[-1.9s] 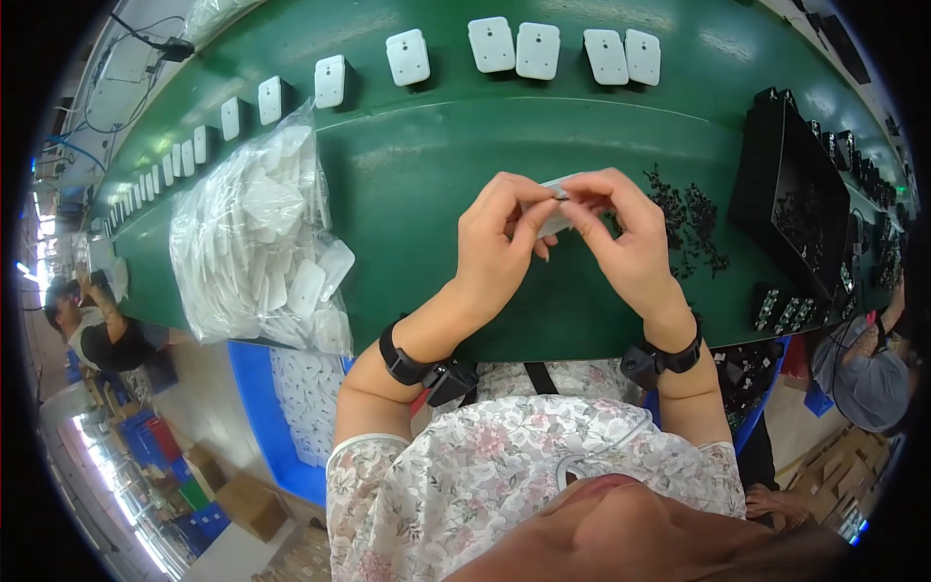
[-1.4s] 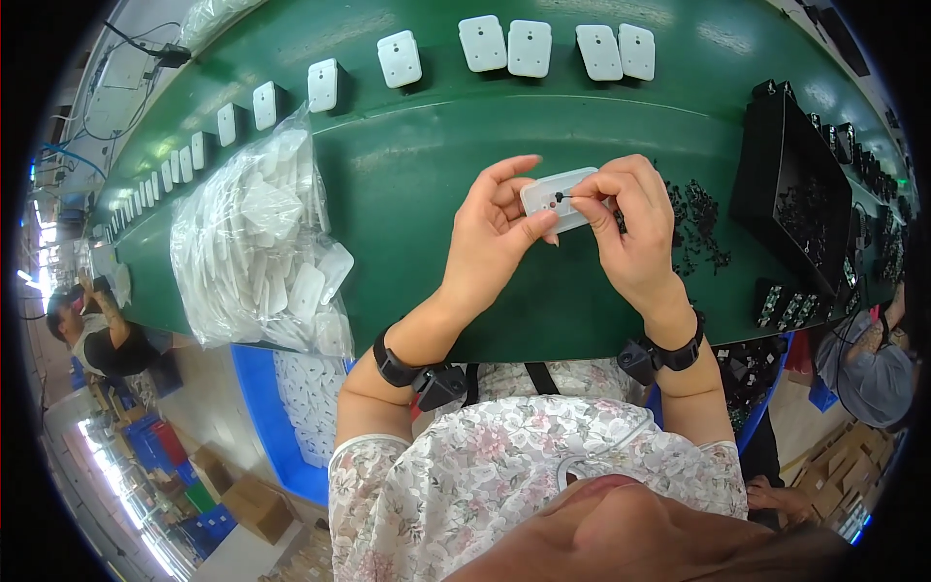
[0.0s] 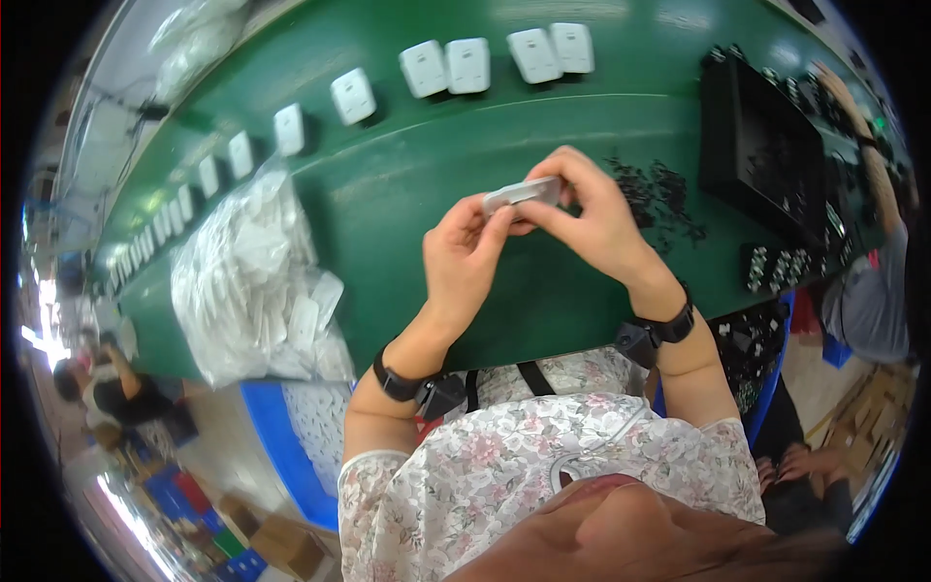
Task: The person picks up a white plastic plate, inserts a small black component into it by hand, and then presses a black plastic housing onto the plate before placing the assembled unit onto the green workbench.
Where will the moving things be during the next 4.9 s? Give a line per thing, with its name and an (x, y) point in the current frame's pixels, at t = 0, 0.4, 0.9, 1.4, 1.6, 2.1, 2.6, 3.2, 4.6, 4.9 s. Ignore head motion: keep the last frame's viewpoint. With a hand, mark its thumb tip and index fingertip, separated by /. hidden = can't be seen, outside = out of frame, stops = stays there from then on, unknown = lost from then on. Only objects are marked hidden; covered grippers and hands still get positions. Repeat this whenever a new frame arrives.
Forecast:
white plastic plate: (521, 195) (499, 190) (459, 210) (475, 223) (495, 228) hidden hidden (526, 207) (295, 63) (305, 69)
black plastic housing: (755, 268) (755, 268) (752, 249) (562, 327) (542, 301) (497, 236) (506, 230) (505, 192) hidden (320, 77)
small black component: hidden (497, 195) (454, 206) (477, 220) (500, 230) hidden hidden hidden hidden hidden
left hand: (504, 209)/(511, 197) (474, 194)/(475, 177) (444, 179)/(432, 164) (464, 247)/(461, 208) (465, 250)/(476, 210) (447, 262)/(476, 225) (480, 261)/(478, 213) (501, 228)/(485, 204) (291, 69)/(279, 82) (292, 79)/(282, 92)
right hand: (529, 202)/(537, 184) (519, 203)/(536, 186) (730, 254)/(761, 236) (570, 344)/(563, 316) (570, 312)/(556, 281) (520, 249)/(495, 217) (523, 235)/(493, 201) (523, 215)/(513, 159) (529, 215)/(527, 209) (530, 223)/(527, 210)

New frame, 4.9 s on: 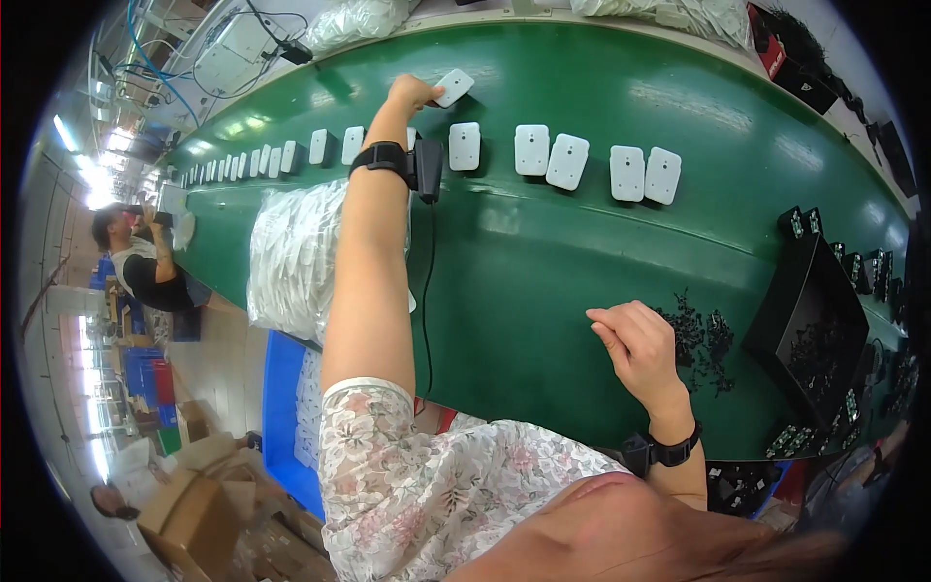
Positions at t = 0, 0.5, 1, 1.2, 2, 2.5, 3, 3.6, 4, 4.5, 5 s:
white plastic plate: (452, 87) (441, 99) (426, 101) stops
black plastic housing: (463, 100) (457, 107) (443, 108) stops
white plastic plate: hidden hidden hidden hidden (369, 290) (512, 294) (558, 313) (571, 302) (583, 288) (586, 311) (590, 311)
small black component: hidden hidden hidden hidden hidden hidden hidden hidden hidden (603, 295) (588, 308)
left hand: (437, 90)/(424, 97) (433, 104)/(411, 107) (333, 247)/(331, 249) (372, 305)/(362, 294) (365, 299)/(361, 269) (510, 286)/(516, 250) (562, 305)/(571, 281) (562, 310)/(579, 267) (568, 297)/(576, 282) (570, 303)/(579, 289) (581, 309)/(587, 294)
right hand: (594, 325)/(596, 314) (599, 320)/(600, 311) (609, 315)/(610, 305) (620, 312)/(617, 301) (668, 334)/(680, 324) (666, 320)/(680, 320) (774, 295)/(782, 300) (725, 323)/(734, 326) (623, 291)/(629, 282) (609, 300)/(608, 292) (601, 310)/(607, 307)

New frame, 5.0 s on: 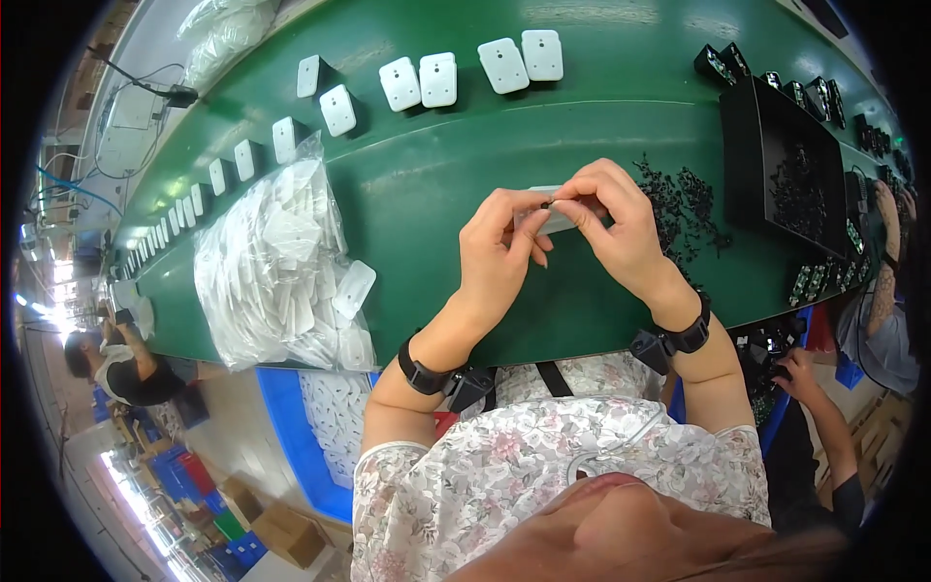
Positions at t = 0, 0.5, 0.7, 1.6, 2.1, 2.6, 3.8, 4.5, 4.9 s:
white plastic plate: (550, 208) (552, 194) (551, 193) (553, 195) (514, 217) (510, 227) (497, 201) (606, 63) (596, 51)
black plastic housing: (713, 65) (713, 65) (713, 65) (713, 65) (734, 62) (566, 154) (503, 180) hidden hidden
small black component: (547, 205) (546, 202) (545, 205) (540, 188) (510, 207) (514, 223) hidden hidden hidden
left hand: (540, 210)/(540, 192) (542, 211)/(544, 203) (543, 211)/(543, 208) (509, 189)/(520, 182) (509, 193)/(489, 169) (496, 242)/(502, 201) (494, 212)/(482, 176) (594, 69)/(595, 82) (587, 52)/(564, 64)
right hand: (562, 202)/(566, 197) (563, 203)/(573, 203) (557, 207)/(565, 208) (559, 200)/(567, 173) (693, 60)/(692, 35) (578, 170)/(568, 134) (523, 196)/(506, 160) (678, 119)/(681, 98) (630, 154)/(641, 146)

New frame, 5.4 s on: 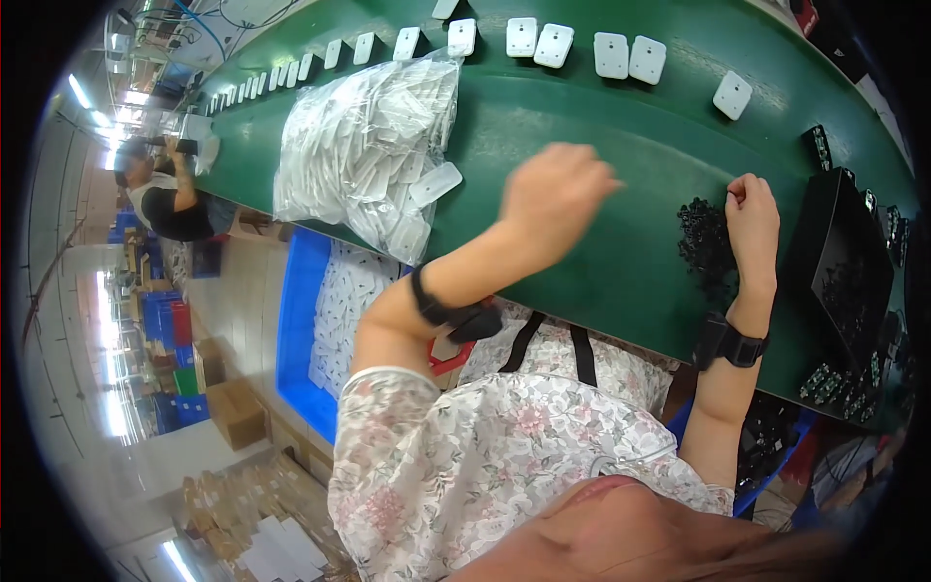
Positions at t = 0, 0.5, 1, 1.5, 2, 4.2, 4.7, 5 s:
white plastic plate: (435, 183) (435, 177) (510, 175) (563, 177) (585, 155) (635, 159) (644, 182) (640, 160)
small black component: hidden (705, 165) (675, 172) (607, 195) (630, 185) (633, 182) (629, 170) (626, 164)
left hand: (609, 185)/(594, 175) (432, 196)/(421, 174) (498, 201)/(510, 181) (542, 201)/(540, 165) (571, 179)/(583, 148) (625, 182)/(628, 182) (627, 194)/(631, 194) (609, 158)/(616, 161)
right hand: (737, 191)/(741, 187) (710, 169)/(712, 168) (687, 177)/(688, 179) (660, 189)/(662, 177) (636, 194)/(639, 188) (642, 194)/(651, 190) (641, 205)/(653, 199) (644, 182)/(653, 168)

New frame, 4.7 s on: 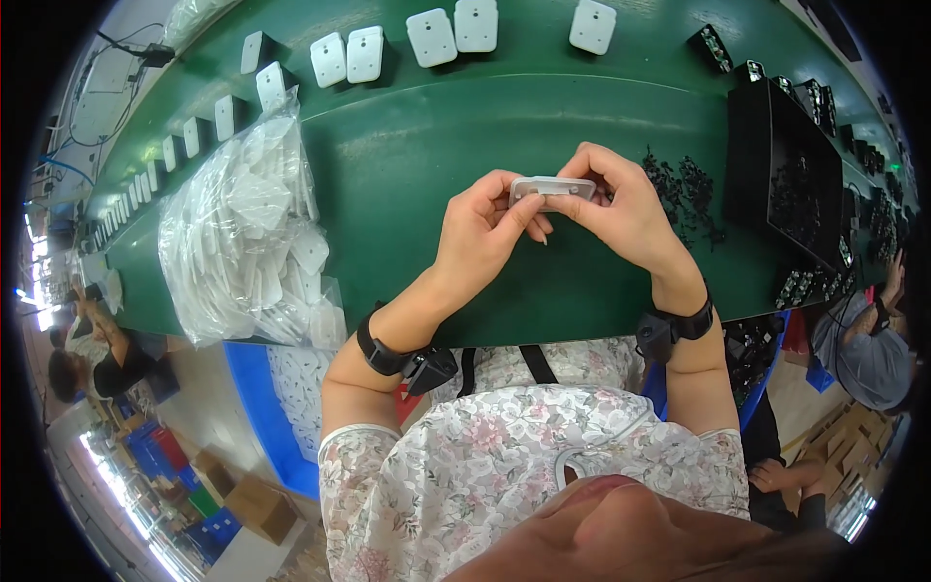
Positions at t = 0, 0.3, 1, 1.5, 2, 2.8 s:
white plastic plate: (553, 189) (536, 166) (493, 174) (529, 188) hidden hidden
black plastic housing: (710, 48) (710, 48) (650, 53) (546, 163) (534, 184) (540, 186)
small black component: (528, 170) (522, 162) (490, 169) hidden hidden hidden
left hand: (534, 194)/(538, 189) (500, 160)/(509, 157) (507, 192)/(485, 136) (485, 190)/(508, 139) (471, 204)/(517, 167) (474, 211)/(524, 174)
right hand: (553, 198)/(564, 186) (550, 176)/(555, 152) (642, 57)/(666, 31) (570, 180)/(572, 136) (550, 198)/(539, 161) (554, 210)/(542, 167)

